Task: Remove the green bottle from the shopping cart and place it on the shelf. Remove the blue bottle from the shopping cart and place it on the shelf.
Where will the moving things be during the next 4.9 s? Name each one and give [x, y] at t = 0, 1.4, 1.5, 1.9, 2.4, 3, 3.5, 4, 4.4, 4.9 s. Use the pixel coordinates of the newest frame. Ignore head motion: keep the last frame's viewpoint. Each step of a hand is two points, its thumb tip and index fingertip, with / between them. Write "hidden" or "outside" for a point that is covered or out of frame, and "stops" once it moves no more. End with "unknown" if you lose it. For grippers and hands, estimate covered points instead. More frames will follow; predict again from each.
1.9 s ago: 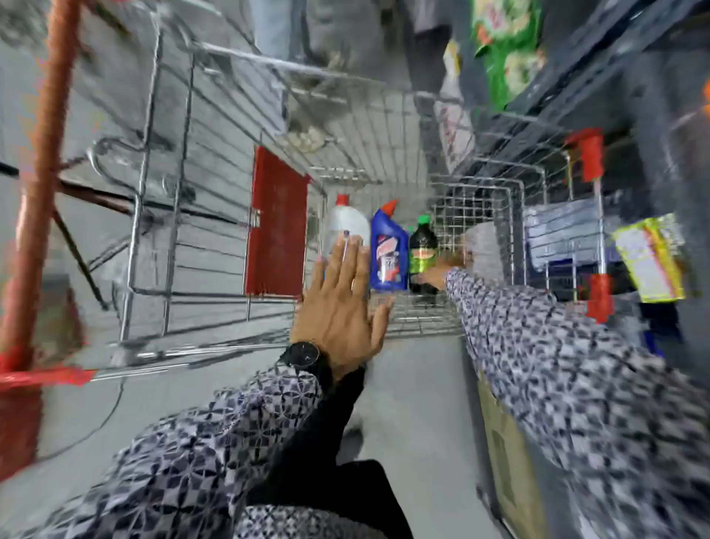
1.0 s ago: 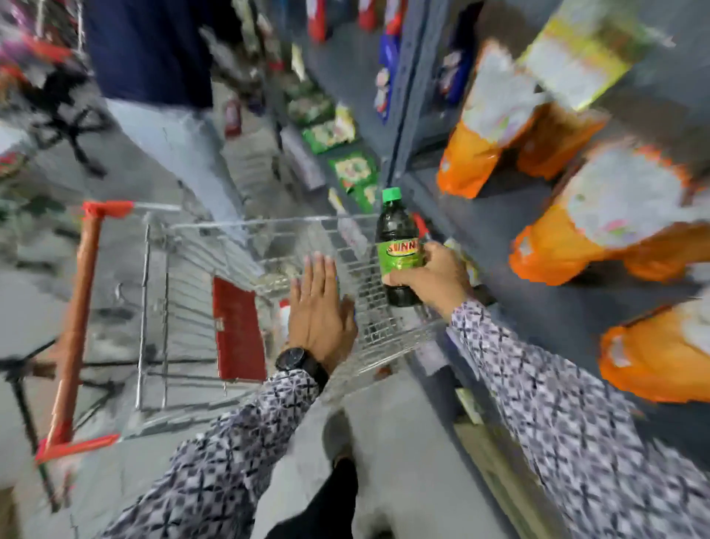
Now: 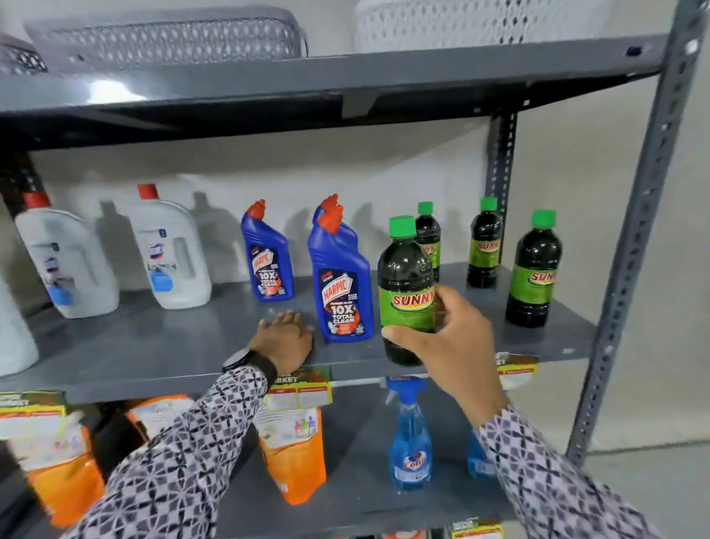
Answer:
dark Sunny bottle with green cap and label: [406, 295] hidden hidden hidden hidden hidden [407, 274] [407, 274] [407, 274] hidden
blue Harpic bottle with red cap: outside outside outside outside outside outside [166, 533] [233, 278] [248, 277] hidden
left hand: [307, 330]/[295, 324] outside outside outside outside outside outside [198, 308]/[202, 279] [213, 308]/[209, 279] outside
right hand: [388, 333]/[409, 299] outside outside outside outside outside outside [230, 312]/[238, 287] [250, 309]/[264, 280] outside

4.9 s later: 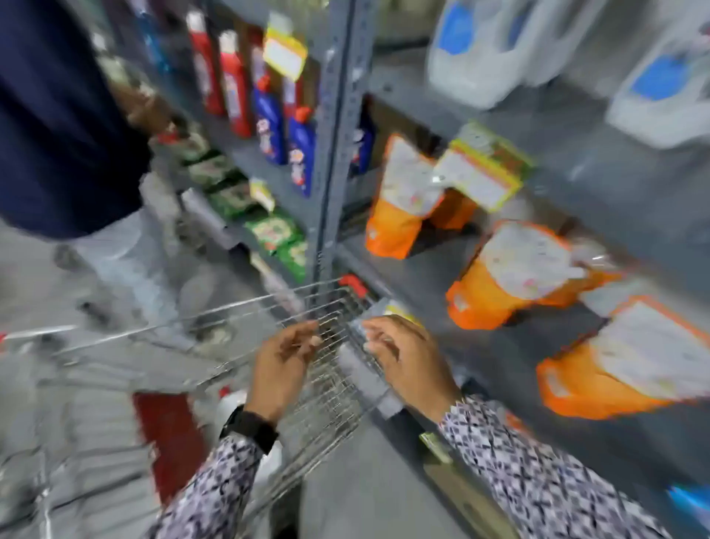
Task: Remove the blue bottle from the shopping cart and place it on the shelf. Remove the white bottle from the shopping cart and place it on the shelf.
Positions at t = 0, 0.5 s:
left hand: [316, 351]/[322, 338] [214, 459]/[217, 464]
right hand: [373, 346]/[365, 330] [261, 438]/[268, 442]

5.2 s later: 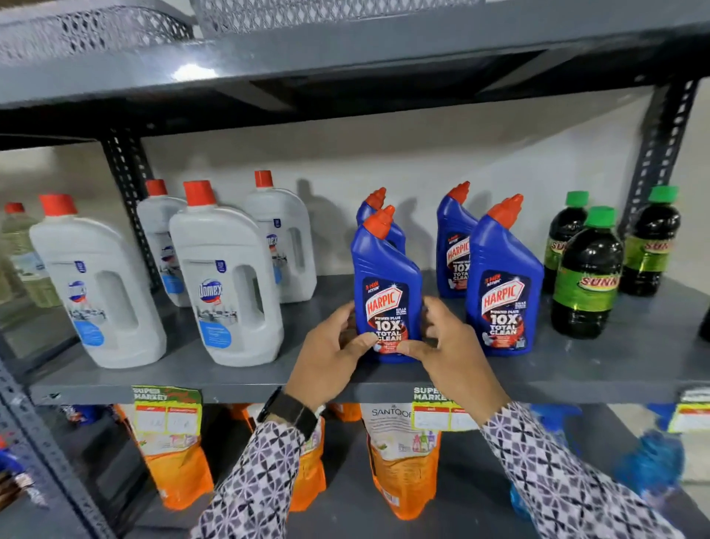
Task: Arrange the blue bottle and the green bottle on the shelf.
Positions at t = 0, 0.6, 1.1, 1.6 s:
dark Sunny bottle with green cap and label: [587, 277] [587, 277] [587, 277] [622, 281]
left hand: [372, 335]/[366, 304] [366, 331]/[349, 292] [613, 323]/[591, 296] [638, 304]/[636, 273]
right hand: [397, 344]/[410, 302] [408, 349]/[425, 294] [606, 335]/[627, 281] [633, 332]/[632, 286]

